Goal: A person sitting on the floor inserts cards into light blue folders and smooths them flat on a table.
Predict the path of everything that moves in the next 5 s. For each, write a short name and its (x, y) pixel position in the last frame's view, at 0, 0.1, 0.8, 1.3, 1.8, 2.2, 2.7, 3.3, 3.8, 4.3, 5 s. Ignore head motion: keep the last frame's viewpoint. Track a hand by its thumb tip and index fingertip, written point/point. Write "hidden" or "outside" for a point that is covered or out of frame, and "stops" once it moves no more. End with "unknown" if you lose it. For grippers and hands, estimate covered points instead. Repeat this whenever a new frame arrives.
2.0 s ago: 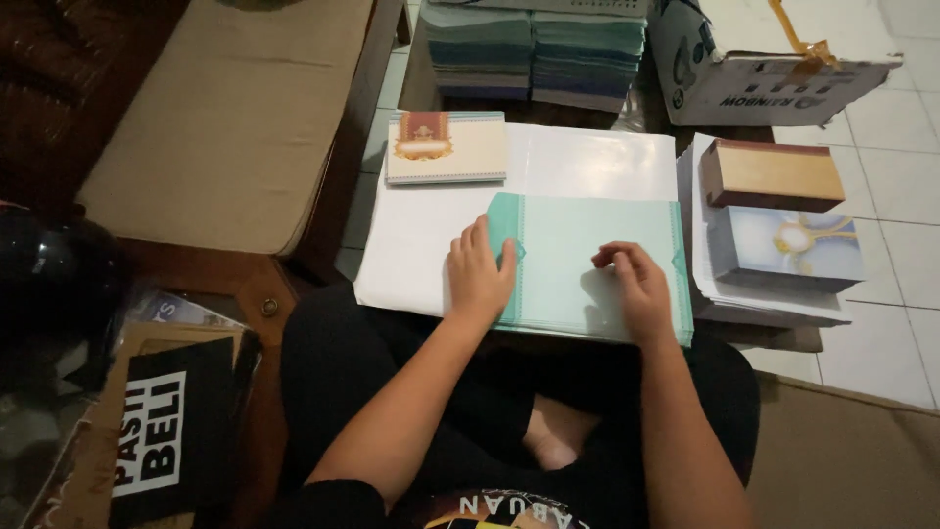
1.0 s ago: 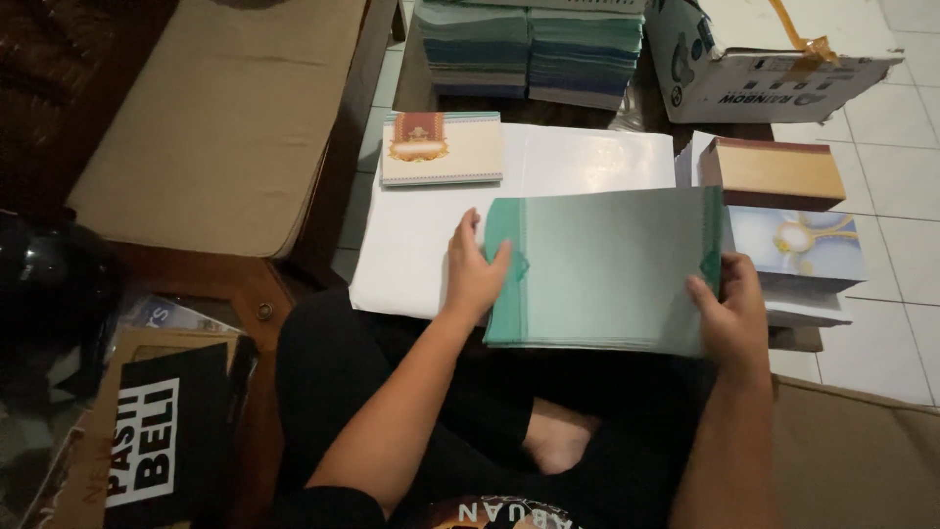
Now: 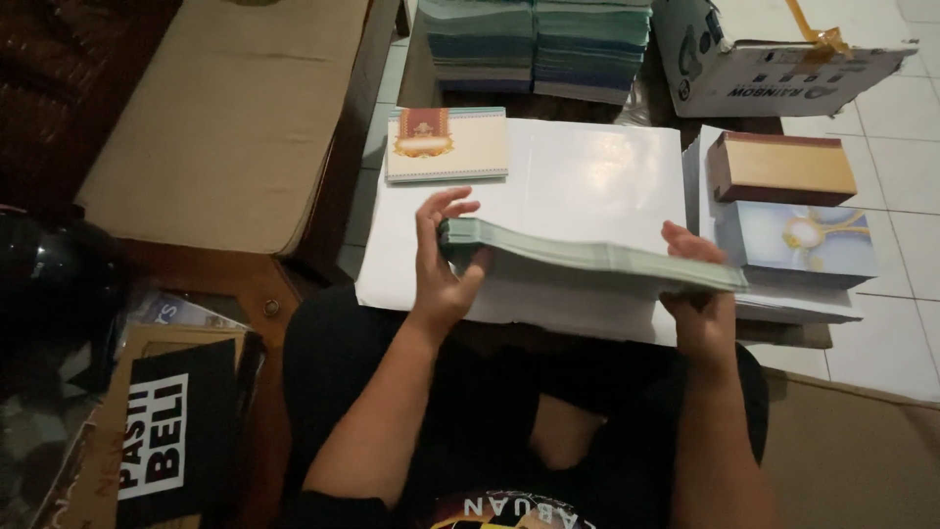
stack of light teal folder sheets: (587, 264) (586, 277) (589, 264) (559, 258) (557, 267) (601, 258) stops
teal and cream folding card: hidden hidden hidden hidden hidden hidden (558, 266) (558, 265) (555, 268) (549, 263) (520, 269)
left hand: (484, 249)/(450, 198) (482, 258)/(461, 203) (487, 251)/(475, 214) (486, 246)/(472, 244) (549, 268)/(540, 226) (574, 288)/(573, 246) (575, 289)/(571, 246) (577, 289)/(571, 246) (576, 286)/(568, 246) (569, 284)/(573, 249) (527, 253)/(530, 226)
right hand: (658, 292)/(681, 247) (656, 290)/(678, 248) (648, 288)/(648, 250) (629, 282)/(640, 265) (624, 282)/(634, 267) (631, 277)/(650, 260) (644, 272)/(657, 258) (650, 267)/(656, 259) (636, 293)/(664, 271) (607, 310)/(576, 277) (578, 309)/(564, 271)

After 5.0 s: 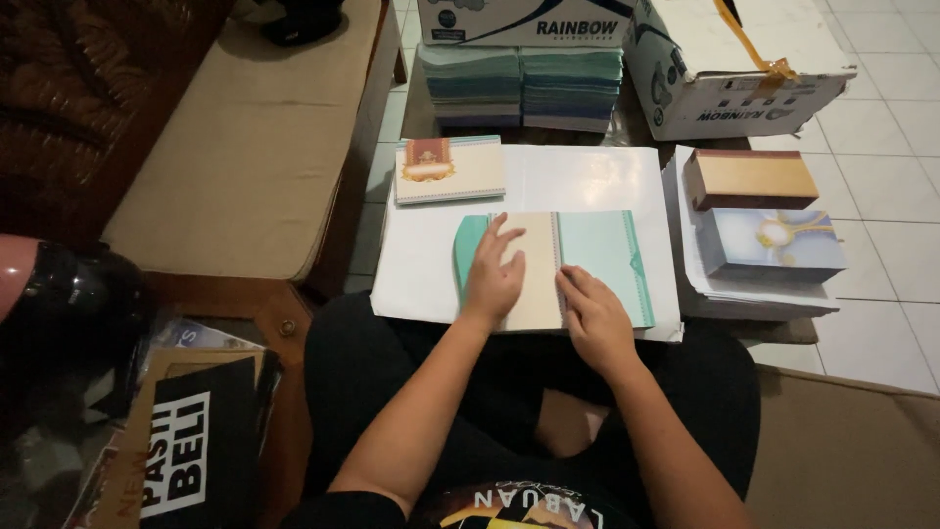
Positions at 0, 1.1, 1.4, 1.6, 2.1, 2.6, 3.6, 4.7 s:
left hand: (522, 257)/(523, 232) (546, 240)/(550, 212) (547, 242)/(551, 214) (548, 243)/(545, 215) (545, 241)/(552, 215) (542, 240)/(549, 216) (547, 246)/(566, 232) (556, 255)/(562, 252)
right hand: (572, 306)/(557, 272) (562, 267)/(559, 235) (570, 299)/(563, 261) (566, 266)/(558, 231) (573, 311)/(557, 274) (567, 268)/(552, 231) (567, 297)/(576, 269) (600, 284)/(566, 279)

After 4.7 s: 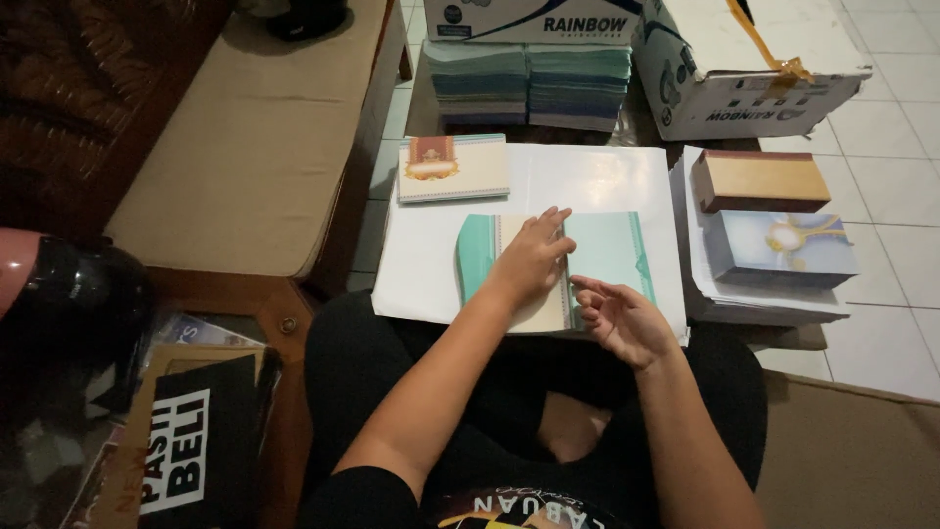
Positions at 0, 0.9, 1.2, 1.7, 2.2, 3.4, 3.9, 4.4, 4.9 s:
teal and cream folding card: (523, 273) (540, 221) (548, 255) (530, 273) (529, 274) (530, 277) (528, 275) (542, 270) (525, 277)
left hand: (561, 257)/(567, 254) (492, 226)/(483, 201) (500, 264)/(488, 218) (547, 255)/(550, 220) (543, 258)/(545, 231) (542, 261)/(541, 230) (533, 261)/(540, 263) (549, 261)/(553, 261) (539, 267)/(549, 246)
right hand: (605, 287)/(570, 281) (635, 264)/(604, 251) (584, 289)/(586, 274) (577, 290)/(566, 270) (560, 284)/(549, 236) (581, 332)/(564, 297) (572, 302)/(580, 260) (586, 282)/(581, 255) (559, 312)/(573, 262)

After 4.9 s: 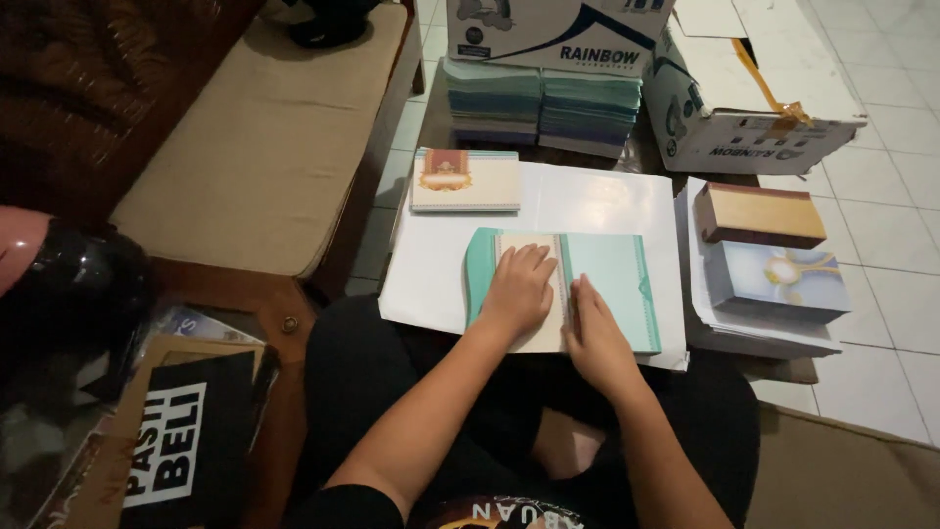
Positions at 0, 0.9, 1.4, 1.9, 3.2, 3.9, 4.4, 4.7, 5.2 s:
left hand: (546, 282)/(557, 262) (546, 279)/(555, 253) (544, 278)/(552, 248) (564, 257)/(568, 231) (559, 346)/(561, 295) (518, 314)/(571, 295) (522, 314)/(575, 292) (527, 313)/(574, 297) (530, 321)/(567, 316)
right hand: (564, 327)/(580, 279) (563, 330)/(567, 294) (557, 267)/(556, 238) (574, 342)/(571, 302) (575, 311)/(566, 271) (326, 490)/(329, 490) unknown

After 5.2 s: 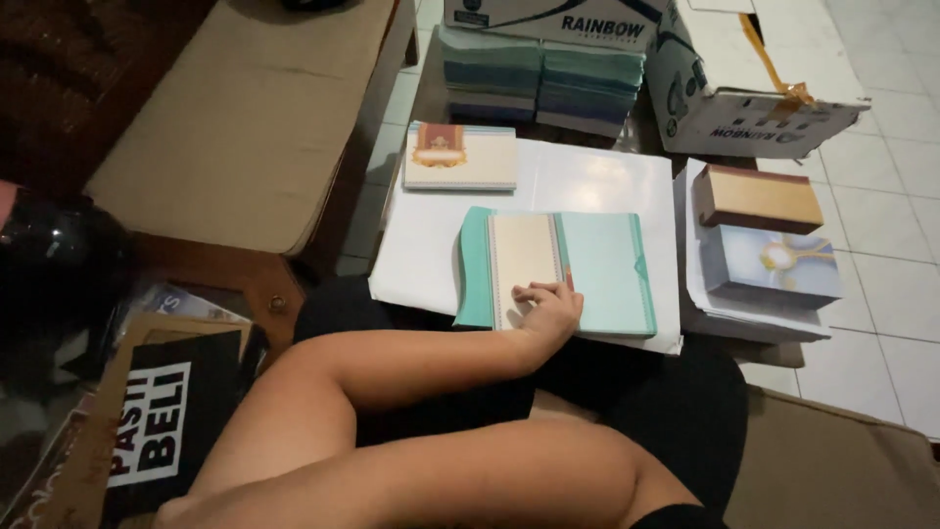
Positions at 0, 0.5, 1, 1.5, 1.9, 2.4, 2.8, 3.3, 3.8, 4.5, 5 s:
teal and cream folding card: (526, 270) (528, 268) (556, 259) (484, 145) (463, 156) stops
teal and cream folding card: hidden hidden hidden (558, 268) (558, 268) (558, 268) (559, 266) (560, 261) (569, 253) (529, 266) (520, 268)
left hand: (520, 301)/(557, 296) (559, 308)/(560, 294) (479, 280)/(493, 282) (425, 162)/(420, 160) (437, 171)/(408, 138) (577, 288)/(579, 256) (576, 289)/(575, 258) (549, 247)/(557, 251) (553, 254)/(545, 273) (500, 234)/(486, 205) (560, 248)/(566, 220)
right hand: outside (335, 447)/(298, 441) (619, 251)/(654, 225) (596, 255)/(593, 251) (588, 262)/(584, 258) (628, 278)/(664, 264) (628, 271)/(649, 262) (590, 296)/(569, 274) (615, 281)/(603, 247) (568, 292)/(559, 256) (573, 295)/(559, 253)

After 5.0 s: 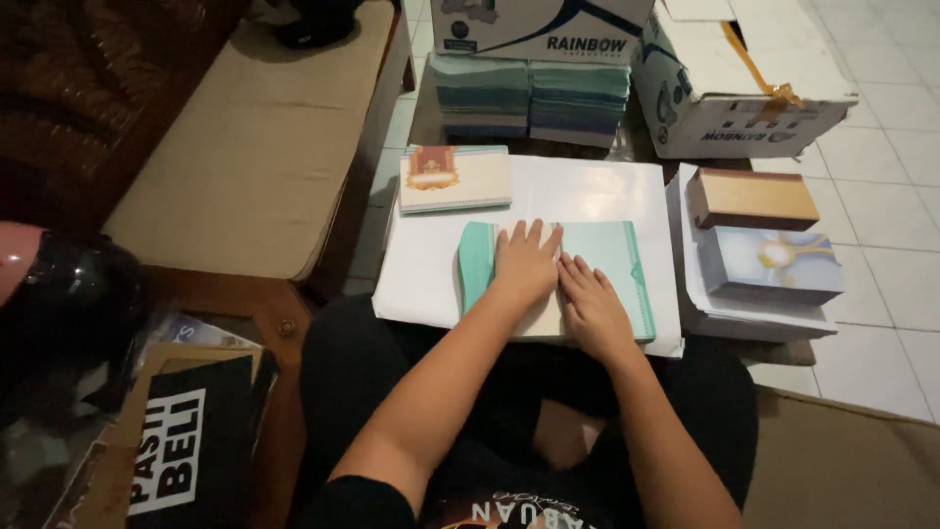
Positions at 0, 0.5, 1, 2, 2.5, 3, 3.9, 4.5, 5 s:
teal and cream folding card: (517, 279) (517, 279) (516, 280) (518, 281) (518, 278) (516, 280) (484, 315) (535, 265) (521, 291)
left hand: (554, 257)/(559, 230) (548, 246)/(548, 221) (535, 244)/(544, 219) (539, 245)/(546, 222) (548, 241)/(553, 209) (536, 330)/(573, 278) (523, 312)/(515, 287) (497, 225)/(479, 215) (518, 260)/(523, 211)
right hand: (570, 302)/(554, 262) (569, 297)/(557, 256) (559, 311)/(560, 276) (557, 283)/(561, 252) (560, 280)/(567, 250) (626, 266)/(617, 245) (628, 262)/(611, 248) (582, 285)/(584, 256) (560, 295)/(551, 290)

